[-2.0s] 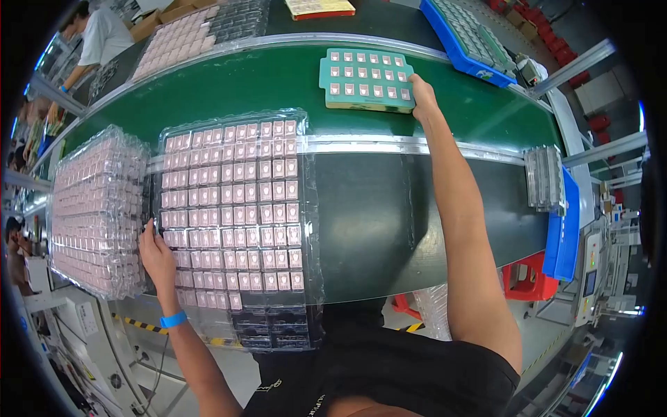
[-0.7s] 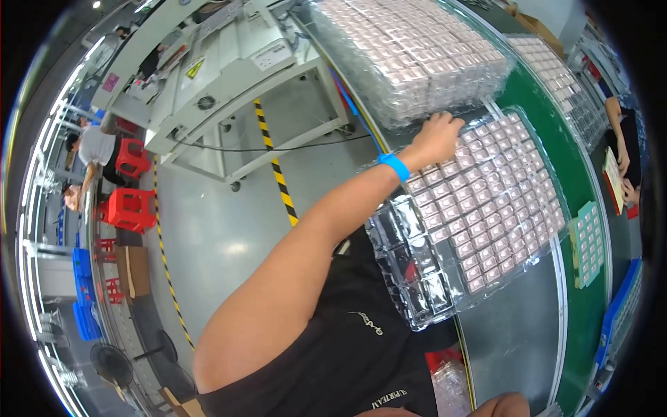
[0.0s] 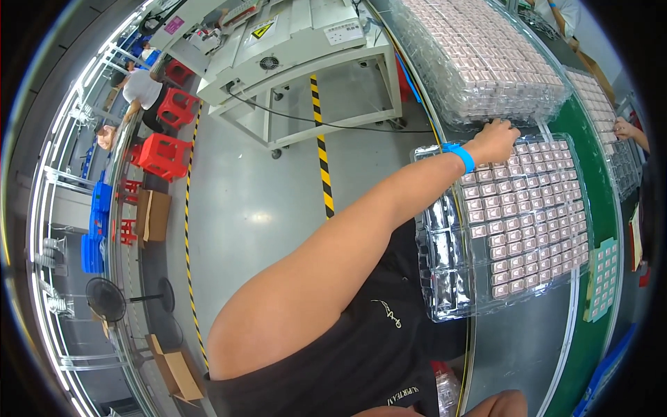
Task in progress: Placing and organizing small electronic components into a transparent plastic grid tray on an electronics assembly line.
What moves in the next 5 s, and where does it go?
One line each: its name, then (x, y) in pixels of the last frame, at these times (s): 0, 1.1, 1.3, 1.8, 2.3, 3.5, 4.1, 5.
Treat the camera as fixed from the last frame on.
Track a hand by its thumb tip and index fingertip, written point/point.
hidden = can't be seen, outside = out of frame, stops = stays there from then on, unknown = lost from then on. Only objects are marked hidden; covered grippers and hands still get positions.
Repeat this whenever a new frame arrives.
left hand: (505, 147)/(515, 136) (507, 145)/(516, 136) (505, 144)/(514, 134) (498, 140)/(508, 130) (500, 139)/(507, 131) (492, 141)/(497, 140) (462, 151)/(470, 145) (483, 145)/(486, 146)
right hand: outside outside outside (593, 304)/(595, 297) (575, 302)/(577, 299) (574, 299)/(575, 294) (575, 303)/(577, 298) (505, 142)/(508, 143)

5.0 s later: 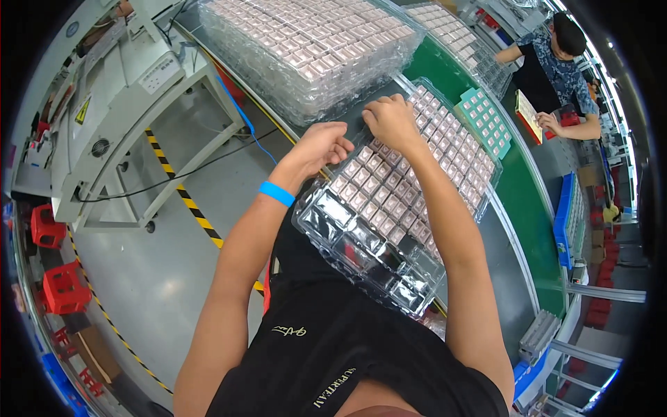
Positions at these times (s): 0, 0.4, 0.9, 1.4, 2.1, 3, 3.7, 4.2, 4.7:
tiny white piece: hidden hidden hidden hidden hidden hidden (432, 190) (465, 229) (472, 238)
left hand: (344, 129)/(346, 125) (342, 122)/(344, 109) (343, 125)/(345, 104) (347, 124)/(348, 103) (338, 127)/(337, 102) (329, 123)/(340, 106) (325, 121)/(337, 112) stops
right hand: (366, 113)/(368, 111) (369, 112)/(368, 102) (366, 111)/(364, 98) (364, 100)/(368, 99) (355, 97)/(362, 101) (354, 97)/(356, 96) (438, 196)/(432, 189) (468, 232)/(466, 223) (472, 236)/(470, 233)

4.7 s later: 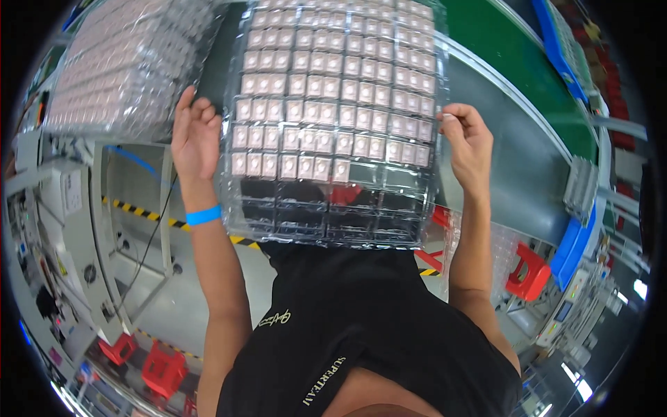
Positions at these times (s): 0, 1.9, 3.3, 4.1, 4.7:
tiny white piece: (446, 117) (407, 121) (421, 107) (427, 109) (428, 106)
left hand: (181, 113)/(190, 90) (238, 160)/(251, 137) (248, 157)/(264, 141) (230, 185)/(249, 170) (231, 179)/(248, 161)
right hand: (445, 115)/(441, 110) (407, 124)/(410, 118) (421, 112)/(423, 104) (427, 110)/(429, 103) (427, 110)/(429, 102)

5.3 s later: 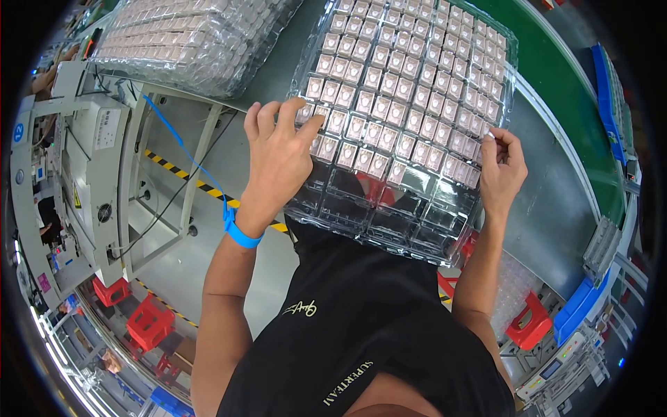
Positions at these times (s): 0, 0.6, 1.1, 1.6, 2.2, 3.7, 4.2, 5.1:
tiny white piece: (490, 136) (536, 85) (521, 80) (510, 70) hidden (522, 83) (516, 81) (498, 75)
left hand: (297, 136)/(317, 121) (309, 99)/(325, 91) (308, 58)/(325, 48) (305, 57)/(320, 45) (351, 38)/(354, 37) (340, 29)/(354, 27) (315, 31)/(334, 22) (367, 57)/(379, 49)
right hand: (490, 137)/(493, 131) (536, 85)/(534, 83) (523, 81)/(523, 79) (515, 76)/(516, 73) (520, 79)/(520, 80) (520, 83)/(522, 83) (513, 78)/(515, 79) (497, 82)/(502, 77)

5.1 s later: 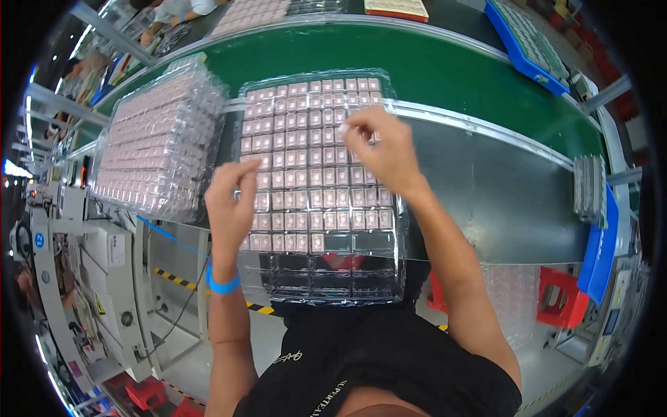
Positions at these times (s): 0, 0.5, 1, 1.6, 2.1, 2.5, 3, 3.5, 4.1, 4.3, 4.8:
tiny white piece: (343, 129) (247, 218) (253, 217) (260, 220) (263, 224) (262, 208) (271, 208) (279, 205) (275, 199) (276, 202) (267, 211)
left hand: (249, 175)/(255, 164) (243, 216)/(250, 213) (252, 221)/(256, 214) (256, 223)/(258, 218) (258, 224)/(261, 220) (259, 213)/(260, 207) (271, 214)/(269, 206) (273, 207)/(275, 205) (270, 199)/(275, 199) (270, 203)/(274, 204) (260, 210)/(264, 215)
right hand: (345, 135)/(349, 128) (253, 222)/(249, 215) (258, 219)/(255, 213) (265, 227)/(265, 218) (264, 225)/(266, 222) (265, 212)/(269, 204) (278, 209)/(277, 204) (284, 210)/(284, 206) (279, 204)/(278, 199) (280, 206)/(280, 202) (270, 214)/(274, 214)

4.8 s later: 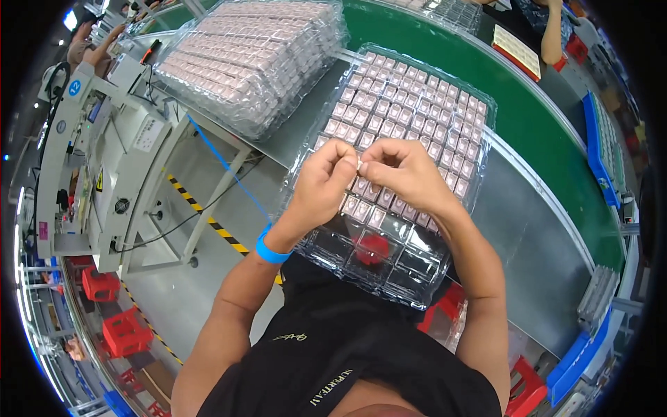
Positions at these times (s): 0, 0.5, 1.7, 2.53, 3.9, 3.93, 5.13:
left hand: (353, 159)/(353, 166) (348, 153)/(353, 162) (351, 170)/(358, 162) (309, 118)/(306, 119) (297, 101)/(298, 111) (297, 101)/(298, 111) (315, 108)/(313, 108)
right hand: (364, 167)/(363, 170) (364, 169)/(365, 168) (365, 172)/(359, 159) (491, 117)/(492, 110) (507, 143)/(507, 140) stops

